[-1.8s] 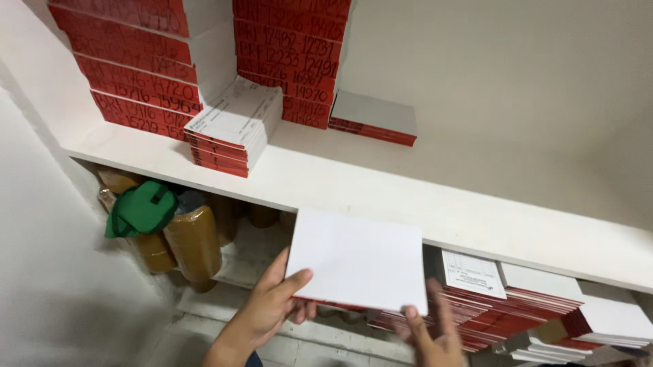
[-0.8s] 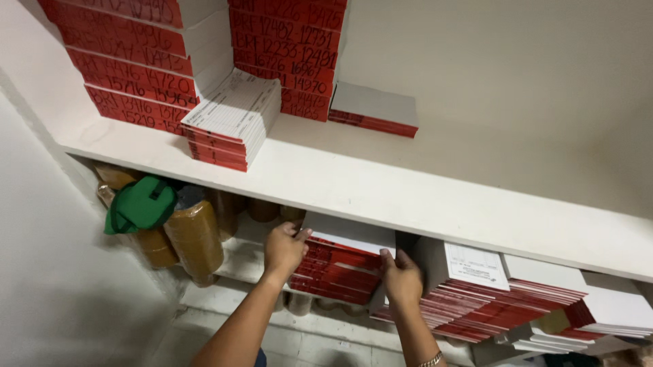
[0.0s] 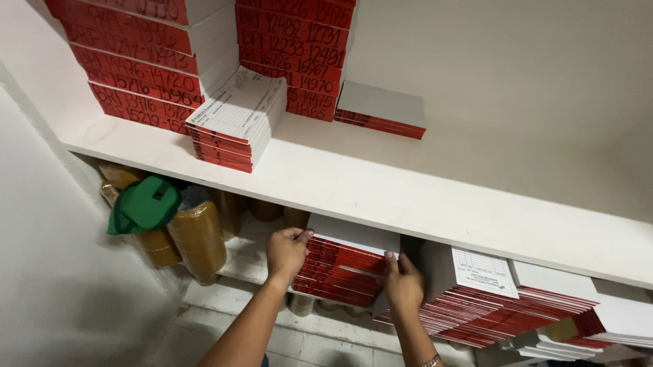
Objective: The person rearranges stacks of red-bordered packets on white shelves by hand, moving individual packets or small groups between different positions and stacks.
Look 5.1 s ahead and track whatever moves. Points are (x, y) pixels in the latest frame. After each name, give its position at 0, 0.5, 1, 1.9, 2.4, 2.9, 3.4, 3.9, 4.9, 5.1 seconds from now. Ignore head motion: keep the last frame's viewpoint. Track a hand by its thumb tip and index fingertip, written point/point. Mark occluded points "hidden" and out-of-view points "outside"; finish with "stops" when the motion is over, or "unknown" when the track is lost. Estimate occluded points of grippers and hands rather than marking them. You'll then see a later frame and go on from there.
white pad with red spine: (353, 236) (355, 237) (376, 253) (376, 253) (376, 253) (376, 253) (376, 253) (376, 253) hidden hidden
white pad with red spine: (382, 105) (382, 105) (382, 105) (382, 105) (378, 99) (379, 97) (385, 150) (398, 220) (358, 246) (356, 239)
left hand: (311, 231)/(307, 234) (310, 231)/(310, 236) (326, 252)/(331, 243) (353, 182)/(343, 164) (353, 187)/(343, 169) (354, 184)/(341, 167) (358, 159)/(344, 174) (349, 202)/(347, 189) (313, 232)/(300, 223) (314, 225)/(309, 234)

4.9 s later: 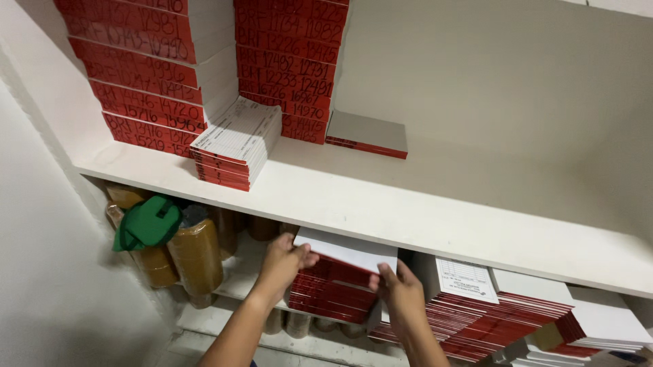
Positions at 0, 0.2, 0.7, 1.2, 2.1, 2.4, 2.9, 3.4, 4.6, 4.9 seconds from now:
white pad with red spine: (346, 252) (345, 248) (343, 247) (344, 244) (361, 250) stops
left hand: (307, 245)/(295, 238) (308, 240)/(303, 249) (309, 248)/(300, 252) (301, 250)/(299, 247) (299, 253)/(297, 246) (339, 242)/(342, 240) (343, 199)/(335, 183) (342, 201)/(334, 185) (342, 198)/(333, 186) (347, 188)/(334, 182)
right hand: (384, 265)/(394, 263) (383, 257)/(388, 255) (372, 263)/(382, 270) (384, 262)/(379, 270) (381, 271)/(396, 264) (368, 289)/(369, 271) (390, 178)/(390, 160) (375, 153)/(376, 138) (382, 134)/(379, 141) (391, 158)/(386, 164)

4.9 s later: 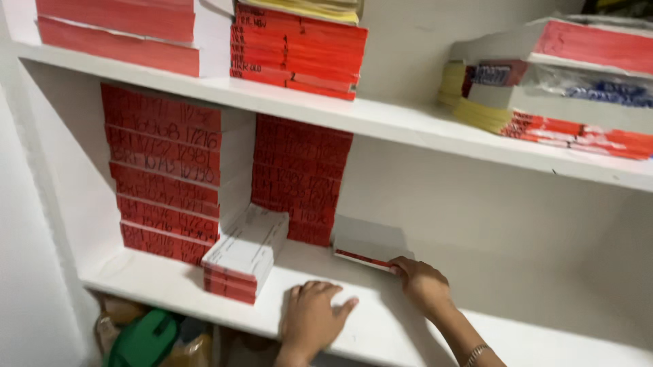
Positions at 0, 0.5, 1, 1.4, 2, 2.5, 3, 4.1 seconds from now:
white pad with red spine: (371, 245) (388, 341) outside outside outside stops
left hand: (356, 299)/(341, 290) (339, 335)/(342, 338) outside outside outside/(299, 360) (313, 365)/(308, 361) (312, 366)/(306, 364) outside/(303, 366)
right hand: (397, 265)/(391, 269) outside/(408, 362) unknown

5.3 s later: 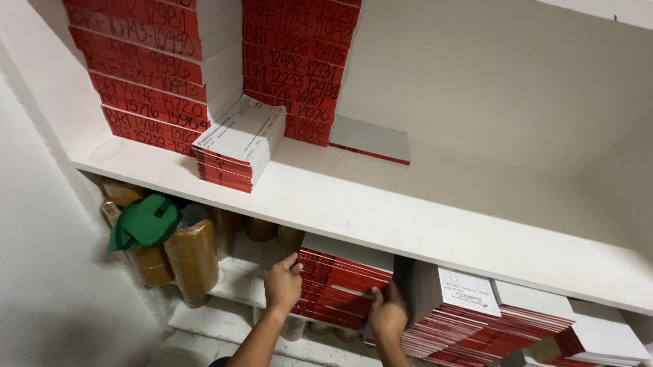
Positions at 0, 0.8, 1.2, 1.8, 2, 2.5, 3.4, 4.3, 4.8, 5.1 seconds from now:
white pad with red spine: (369, 140) (369, 140) (369, 140) (369, 140) (365, 135) (362, 133) (378, 232) (350, 280) (345, 258) (346, 254)
left hand: (297, 270)/(296, 256) (302, 271)/(298, 257) (343, 219)/(348, 207) (339, 204)/(330, 188) (339, 205)/(330, 189) (339, 200)/(331, 187) (329, 221)/(336, 235) (303, 290)/(304, 280) (302, 257)/(295, 245) (301, 255)/(299, 250)
right hand: (377, 288)/(381, 278) (370, 297)/(388, 283) (391, 239)/(394, 223) (376, 162)/(380, 142) (373, 153)/(384, 132) (387, 148)/(378, 134) (408, 259)/(401, 245) (392, 322)/(403, 297) (387, 282)/(397, 274) (391, 278)/(394, 275)

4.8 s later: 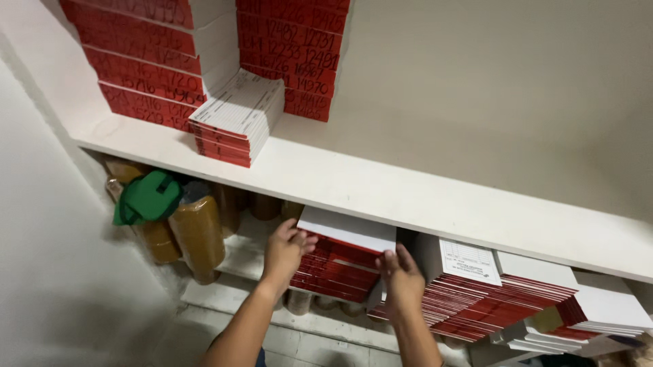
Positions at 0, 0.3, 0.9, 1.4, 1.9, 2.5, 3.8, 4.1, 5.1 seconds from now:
white pad with red spine: (347, 230) (348, 227) (351, 227) (351, 226) (351, 226) (352, 226) (332, 221) stops
left hand: (304, 230)/(298, 218) (304, 228)/(302, 224) (307, 223)/(302, 223) (306, 223)/(301, 222) (304, 224)/(302, 225) (306, 225)/(301, 222) (304, 226)/(299, 219) (269, 188)/(272, 181) (203, 148)/(213, 130)
right hand: (388, 253)/(399, 247) (392, 250)/(396, 248) (379, 257)/(401, 246) (376, 258)/(402, 247) (375, 260)/(401, 249) (390, 250)/(400, 246) (370, 261)/(397, 243) (357, 244)/(365, 226) (339, 206)/(342, 190)

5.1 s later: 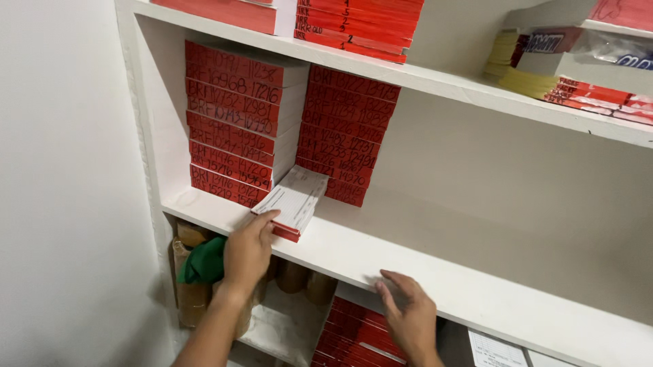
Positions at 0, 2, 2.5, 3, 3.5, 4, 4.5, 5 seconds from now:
narrow printed form booklet with red spine: (292, 198) (288, 333) (288, 334) (293, 325) stops
left hand: (267, 225)/(277, 211) (278, 364)/(269, 365) (284, 355)/(263, 361) (278, 279)/(275, 272) (310, 221)/(252, 193) (309, 226)/(255, 196) (277, 217)/(264, 211) (277, 209)/(279, 220)

